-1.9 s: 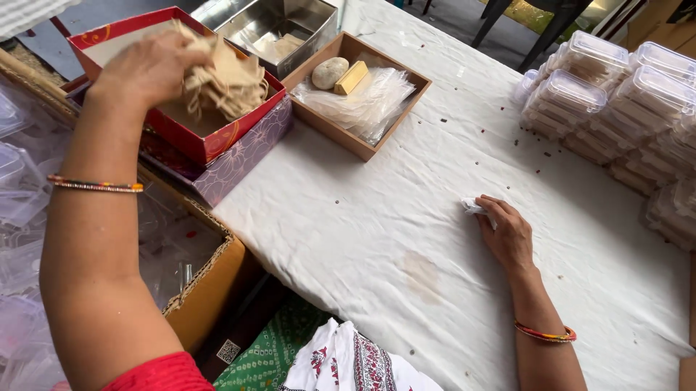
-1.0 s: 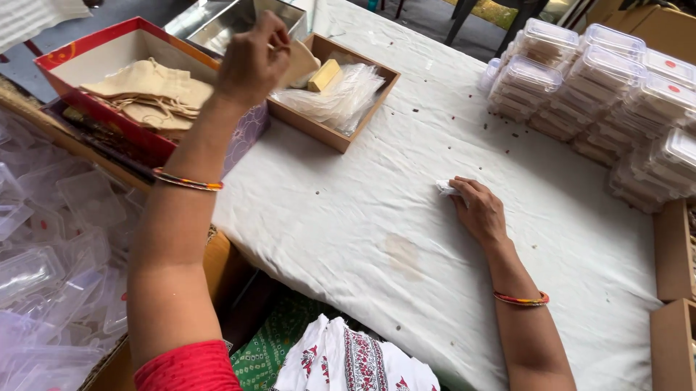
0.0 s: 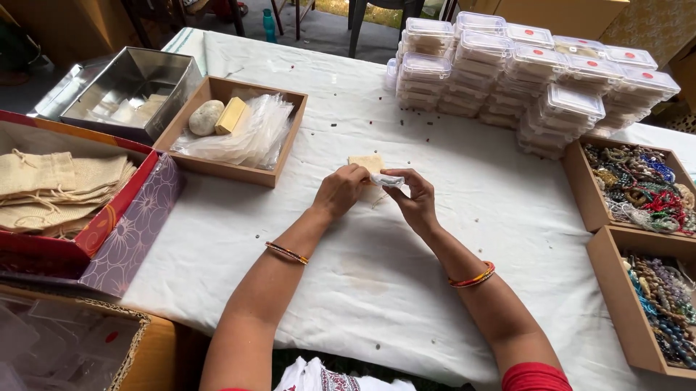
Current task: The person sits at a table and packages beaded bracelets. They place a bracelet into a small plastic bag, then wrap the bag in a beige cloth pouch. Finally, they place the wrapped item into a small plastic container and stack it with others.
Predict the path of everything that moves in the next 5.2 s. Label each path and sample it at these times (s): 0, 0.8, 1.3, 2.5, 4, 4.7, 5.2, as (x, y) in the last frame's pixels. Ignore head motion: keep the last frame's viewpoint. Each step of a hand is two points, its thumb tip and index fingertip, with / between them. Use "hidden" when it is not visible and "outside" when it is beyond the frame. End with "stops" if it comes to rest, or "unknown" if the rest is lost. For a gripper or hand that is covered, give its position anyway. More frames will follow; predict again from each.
small plastic bag with beads: (388, 180) (380, 191) (378, 191) hidden hidden hidden hidden
beige drawstring pouch: (367, 168) (368, 171) (361, 172) (380, 179) (379, 180) (375, 180) (380, 184)
left hand: (368, 179)/(365, 178) (371, 184)/(379, 175) (368, 184)/(378, 179) (372, 194)/(371, 195) (369, 191)/(371, 184) (362, 184)/(364, 187) (360, 209)/(360, 194)
right hand: (384, 187)/(386, 174) (392, 187)/(384, 182) (382, 191)/(382, 184) (381, 201)/(389, 182) (376, 201)/(381, 190) (370, 209)/(375, 193) (399, 203)/(401, 189)

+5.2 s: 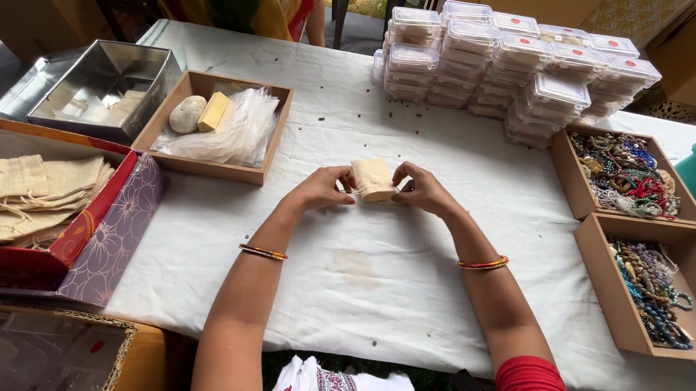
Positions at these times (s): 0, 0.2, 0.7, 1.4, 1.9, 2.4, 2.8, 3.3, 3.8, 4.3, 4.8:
left hand: (353, 204)/(353, 189) (344, 196)/(348, 189) (368, 179)/(369, 172) (371, 198)/(386, 161) (365, 188)/(370, 142) (374, 190)/(378, 178) (379, 193)/(378, 181) (376, 187)/(362, 178) (373, 193)/(368, 168) (377, 190)/(372, 178) (374, 185)/(371, 170)
right hand: (392, 198)/(395, 183) (410, 194)/(408, 190) (369, 204)/(372, 183) (380, 194)/(378, 182) (375, 190)/(372, 182) (377, 194)/(378, 188) (383, 188)/(380, 187) (381, 188)/(383, 177) (380, 196)/(383, 192) (372, 194)/(374, 165) (373, 193)/(368, 175)

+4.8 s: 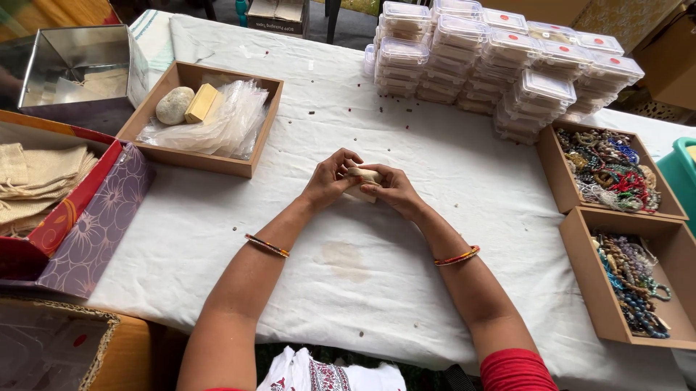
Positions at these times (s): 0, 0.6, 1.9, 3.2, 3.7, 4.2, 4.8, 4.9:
small clear plastic container: hidden hidden hidden (345, 172) (354, 168) (363, 174) (359, 168) (358, 170)
left hand: (363, 178)/(361, 164) (78, 217)/(34, 186) unknown
right hand: (362, 187)/(358, 168) (363, 189)/(367, 180) (360, 181)/(363, 173) (369, 184)/(362, 179) (364, 189)/(356, 180) (365, 193)/(364, 183) (370, 187)/(382, 149) (370, 187)/(384, 148)

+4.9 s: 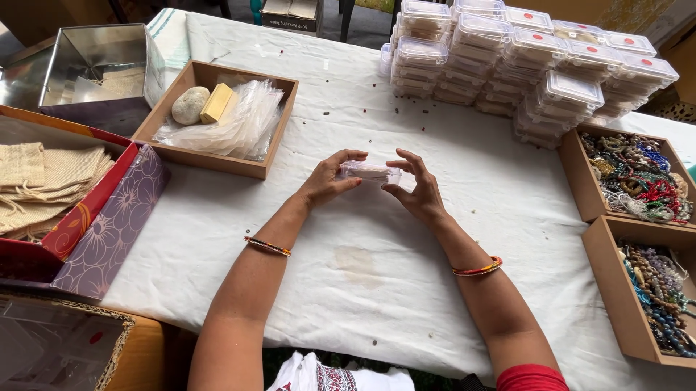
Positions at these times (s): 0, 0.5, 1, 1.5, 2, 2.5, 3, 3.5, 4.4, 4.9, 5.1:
small clear plastic container: (370, 173) (369, 175) (370, 176) (371, 172) (372, 170) (372, 171) (374, 166) (404, 38) (409, 16) hidden hidden
left hand: (360, 182)/(367, 156) (358, 186)/(361, 142) (368, 191)/(364, 167) (365, 177)/(364, 157) (363, 174)/(364, 158) (368, 184)/(368, 156) (369, 197)/(367, 144) (371, 188)/(363, 163) stops
right hand: (382, 190)/(398, 150) (386, 193)/(387, 168) (388, 185)/(389, 164) (390, 179)/(391, 162) (391, 176)/(391, 161) (381, 184)/(382, 159) (395, 180)/(394, 164) (432, 64)/(436, 46) (439, 40)/(436, 30) (640, 153)/(654, 147) (673, 247)/(693, 244)

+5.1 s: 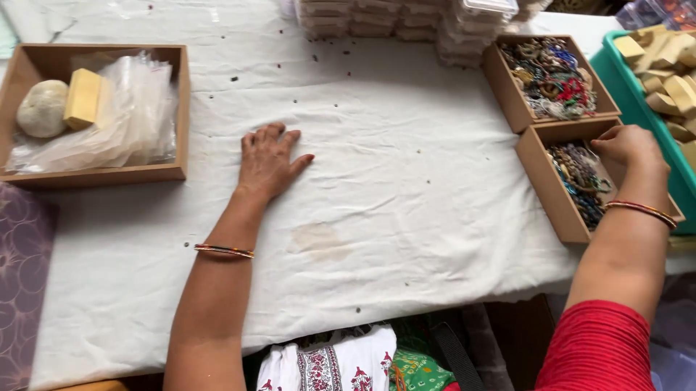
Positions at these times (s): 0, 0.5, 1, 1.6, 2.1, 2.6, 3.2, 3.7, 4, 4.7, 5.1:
pale green bead bracelet: hidden (629, 138) (636, 185) stops
purple-grey chip bead strand: hidden hidden (573, 144) (622, 96) (429, 78) (317, 144) (306, 141) (318, 141) (314, 138) (319, 144) (311, 140)
left hand: (314, 158)/(298, 132) (312, 148)/(300, 125) (309, 146)/(298, 124) (310, 145)/(299, 124) (316, 133)/(306, 100) (308, 122)/(311, 123) (310, 102)/(311, 106) (320, 117)/(322, 111) (314, 111)/(316, 104) (305, 103)/(314, 103) (301, 101)/(303, 91)
right hand: (590, 142)/(605, 135) (619, 118)/(624, 114) (565, 137)/(572, 126) (686, 55)/(686, 45) outside (314, 132)/(301, 104) (304, 122)/(310, 115) (322, 100)/(325, 101) (320, 105)/(322, 106) (326, 117)/(329, 86) (311, 126)/(316, 121)

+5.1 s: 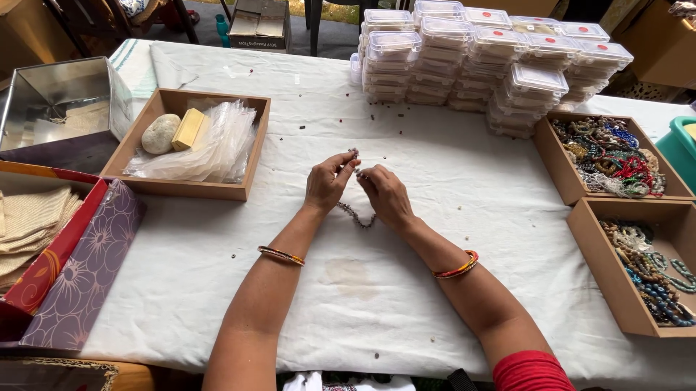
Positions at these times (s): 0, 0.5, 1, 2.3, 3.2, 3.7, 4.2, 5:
purple-grey chip bead strand: (357, 193) (367, 193) (357, 190) (359, 180) (362, 176) (352, 172) (365, 186) (367, 177)
left hand: (353, 159)/(356, 151) (369, 166)/(378, 168) (357, 159)/(365, 147) (360, 164)/(366, 152) (360, 171)/(370, 158) (356, 178)/(352, 164) (363, 190)/(366, 189) (364, 169)/(369, 176)
right hand: (358, 181)/(363, 178) (377, 160)/(374, 173) (361, 178)/(365, 170) (361, 177)/(361, 174) (373, 171)/(375, 168) (365, 189)/(368, 185) (372, 179)/(376, 176) (378, 173)/(372, 166)

